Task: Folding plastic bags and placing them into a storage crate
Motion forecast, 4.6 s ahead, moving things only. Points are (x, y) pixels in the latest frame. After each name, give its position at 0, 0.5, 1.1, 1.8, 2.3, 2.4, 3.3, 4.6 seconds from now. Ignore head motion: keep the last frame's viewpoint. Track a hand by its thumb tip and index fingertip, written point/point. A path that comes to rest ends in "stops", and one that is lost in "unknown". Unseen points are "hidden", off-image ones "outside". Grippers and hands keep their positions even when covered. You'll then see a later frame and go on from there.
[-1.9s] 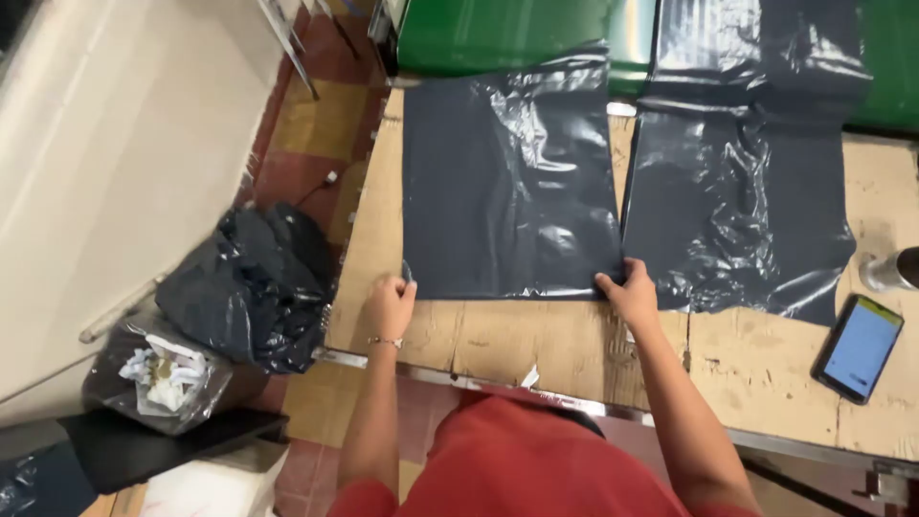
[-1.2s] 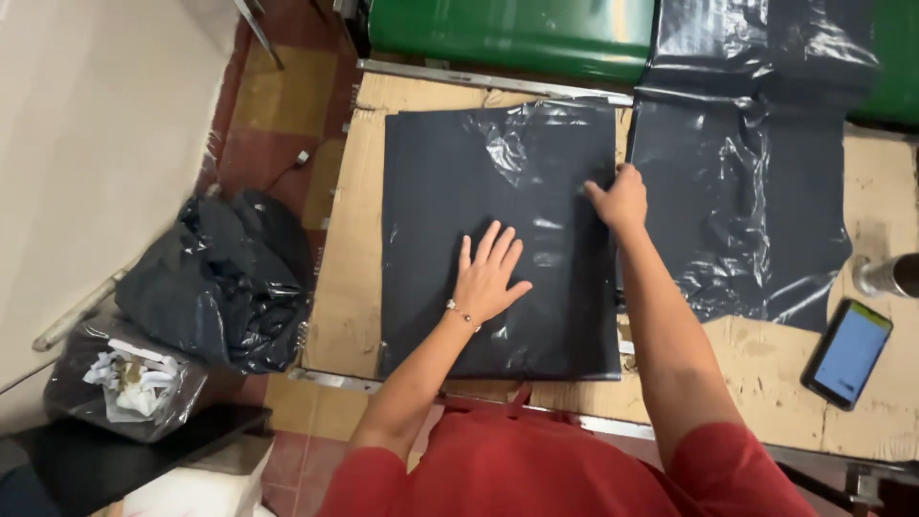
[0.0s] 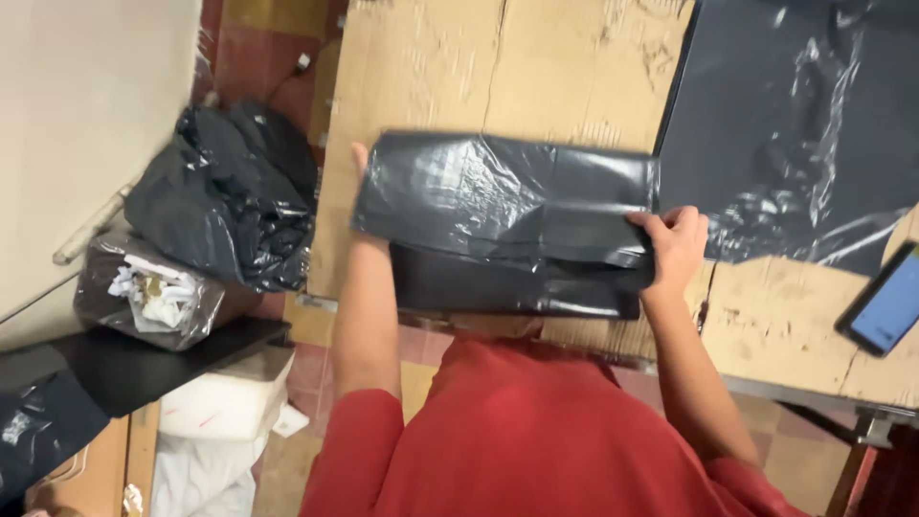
black plastic bag bundle: (510, 218) (513, 220) (512, 230) (555, 246) (486, 203) (467, 175) (480, 190) (480, 190)
black plastic bag bundle: (797, 122) (797, 122) (797, 122) (797, 122) (797, 122) (896, 145) outside (743, 171)
left hand: (360, 154)/(403, 147) (393, 236)/(376, 194) (434, 320)/(411, 291) (475, 210)/(473, 201) (448, 171)/(429, 164) (440, 152)/(412, 125) (663, 221)/(687, 195) (606, 126)/(592, 121)
right hand: (642, 234)/(634, 216) (608, 294)/(614, 245) (609, 306)/(607, 299) (579, 313)/(567, 310) (727, 280)/(728, 275) (820, 232)/(848, 224) outside (846, 121)/(849, 128)

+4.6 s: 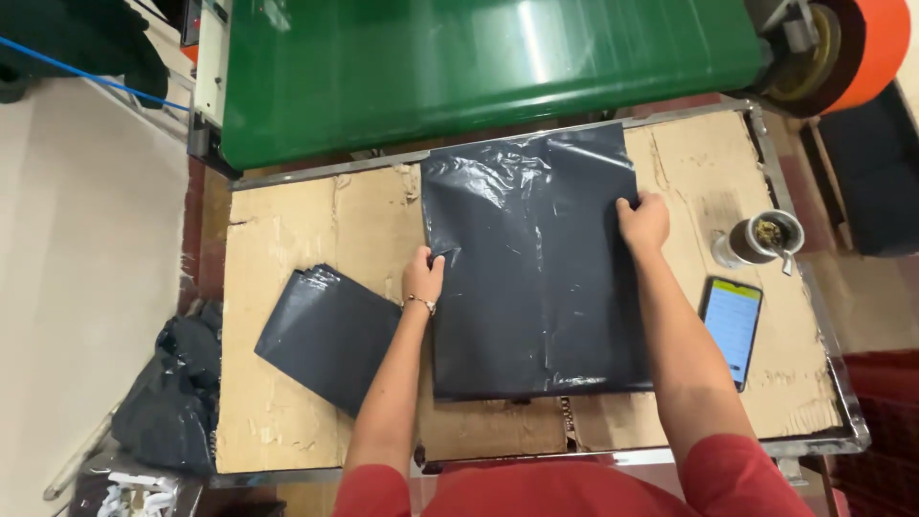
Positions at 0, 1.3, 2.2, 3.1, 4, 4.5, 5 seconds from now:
black plastic bag bundle: (536, 266) (544, 277) (548, 319) (616, 363) (369, 353) (351, 352) (371, 417)
left hand: (442, 256)/(433, 255) (540, 298)/(535, 288) (486, 365)/(470, 347) (549, 320)/(536, 321) (297, 341)/(269, 342) (325, 305)/(309, 291) (339, 412)/(353, 386)
right hand: (619, 200)/(628, 202) (590, 160)/(613, 137) (613, 401)/(602, 354) (640, 430)/(631, 425) (422, 389)/(429, 375) (368, 395)/(384, 384) (405, 428)/(435, 371)

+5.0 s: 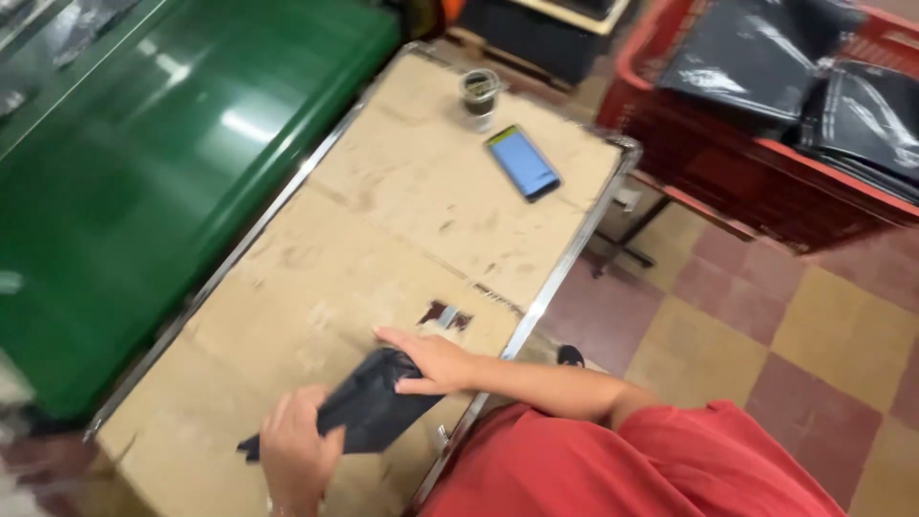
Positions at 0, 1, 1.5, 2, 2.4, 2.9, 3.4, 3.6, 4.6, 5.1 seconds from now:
black plastic bag bundle: (366, 405) (885, 128) (867, 127) (859, 147) (859, 147) (859, 147) hidden hidden hidden hidden
mate cup with metal straw: (480, 95) (480, 95) (480, 95) (480, 95) (480, 95) (480, 95) (480, 95) (476, 95) (483, 69) (489, 72)
left hand: (337, 423)/(327, 392) (608, 239)/(595, 228) (597, 282)/(592, 281) (524, 317)/(519, 315) (442, 322)/(438, 318) (420, 281)/(417, 280) (423, 265)/(422, 267) (417, 275)/(414, 277) (377, 218)/(382, 221) (373, 229)/(379, 233)
right hand: (396, 386)/(380, 331) outside (803, 113)/(842, 68) (574, 184)/(570, 161) (549, 206)/(547, 184) (547, 202)/(547, 182) (522, 143)/(529, 105) (475, 122)/(481, 69) (491, 97)/(454, 41) (493, 94)/(458, 50)

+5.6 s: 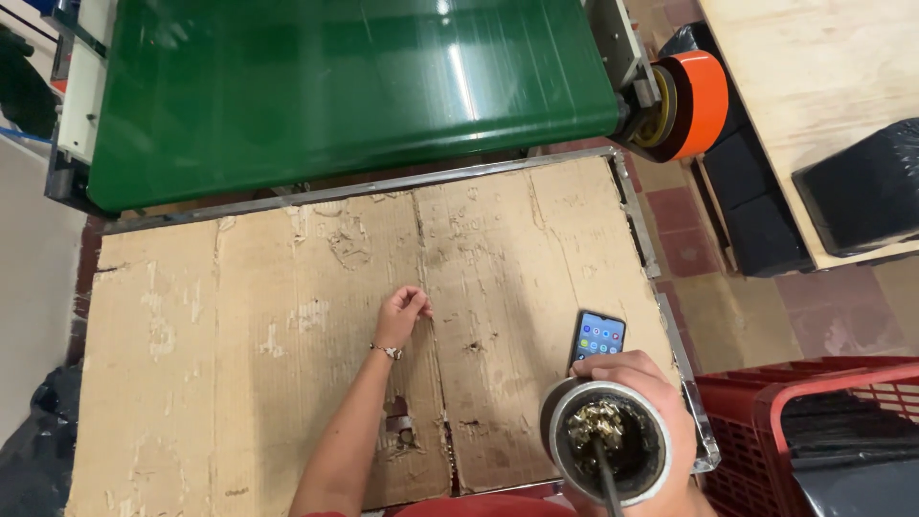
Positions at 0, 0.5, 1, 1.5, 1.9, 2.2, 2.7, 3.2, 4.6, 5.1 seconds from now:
mate cup with metal straw: (606, 442) (606, 436) (639, 313) (618, 269) (621, 267) (611, 276) stops
black smartphone: (597, 345) (597, 345) (597, 345) (597, 345) (597, 345) (597, 345) (629, 370) (644, 367) stops
left hand: (423, 292)/(425, 299) (423, 293)/(425, 301) (421, 296)/(422, 300) (376, 339)/(380, 345) (345, 365)/(352, 370) (293, 386)/(302, 393) (227, 426)/(234, 429) (226, 421)/(228, 420) (224, 426)/(221, 431) (228, 421)/(227, 427)
right hand: (567, 490)/(600, 375) (565, 483)/(601, 371) (597, 344)/(654, 277) (598, 278)/(632, 251) (599, 287)/(646, 250) (570, 362)/(640, 347) (589, 396)/(658, 385) (407, 390)/(430, 362) (413, 387)/(437, 359) (413, 386)/(437, 358)

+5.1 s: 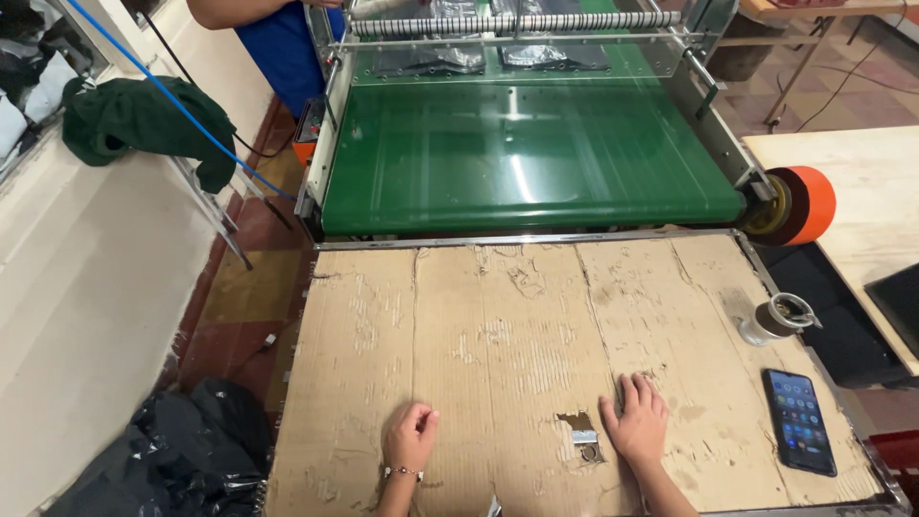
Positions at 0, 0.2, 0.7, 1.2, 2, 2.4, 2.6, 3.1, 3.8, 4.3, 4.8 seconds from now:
black plastic bag bundle: hidden hidden hidden hidden hidden hidden hidden (440, 79) (440, 79) (435, 211) (427, 345)
black plastic bag bundle: hidden hidden hidden hidden hidden hidden hidden hidden (597, 146) (614, 216) (594, 319)
left hand: (435, 412)/(430, 419) (434, 413)/(429, 418) (434, 412)/(430, 418) (434, 412)/(429, 420) (434, 412)/(430, 421) (435, 412)/(429, 418) (433, 407)/(431, 409) (460, 294)/(455, 294) (416, 240)/(432, 243) (411, 323)/(409, 326) (456, 511)/(437, 516)
right hand: (603, 398)/(623, 376) (603, 398)/(622, 375) (603, 398)/(623, 377) (604, 398)/(623, 376) (603, 398)/(623, 375) (604, 397)/(623, 375) (605, 392)/(624, 375) (605, 298)/(607, 300) (614, 227)/(593, 234) (620, 340)/(622, 349) (532, 407)/(537, 394)

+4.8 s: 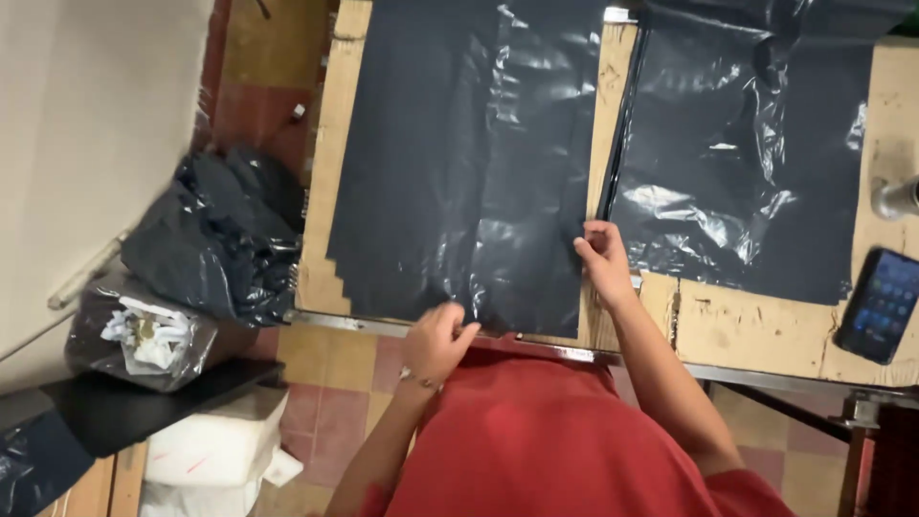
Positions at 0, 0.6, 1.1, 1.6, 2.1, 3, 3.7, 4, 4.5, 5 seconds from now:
black plastic bag bundle: (471, 158) (472, 166) (467, 182) (475, 187) (470, 137) (501, 254) (493, 146) (495, 135) (480, 126) (488, 190)
left hand: (478, 327)/(458, 327) (546, 280)/(541, 279) (563, 300)/(556, 303) (383, 230)/(354, 229) (358, 214)/(350, 216) (273, 385)/(271, 312) (400, 125)/(374, 91) (394, 118)/(371, 83) (477, 128)/(480, 114) (347, 153)/(372, 159)
right hand: (577, 238)/(586, 226) (549, 241)/(557, 242) (569, 266)/(595, 243) (556, 266)/(585, 242) (556, 236)/(585, 223) (723, 382)/(701, 360) (567, 70)/(579, 63) (558, 55)/(590, 33) (549, 42)/(554, 23) (592, 212)/(594, 193)

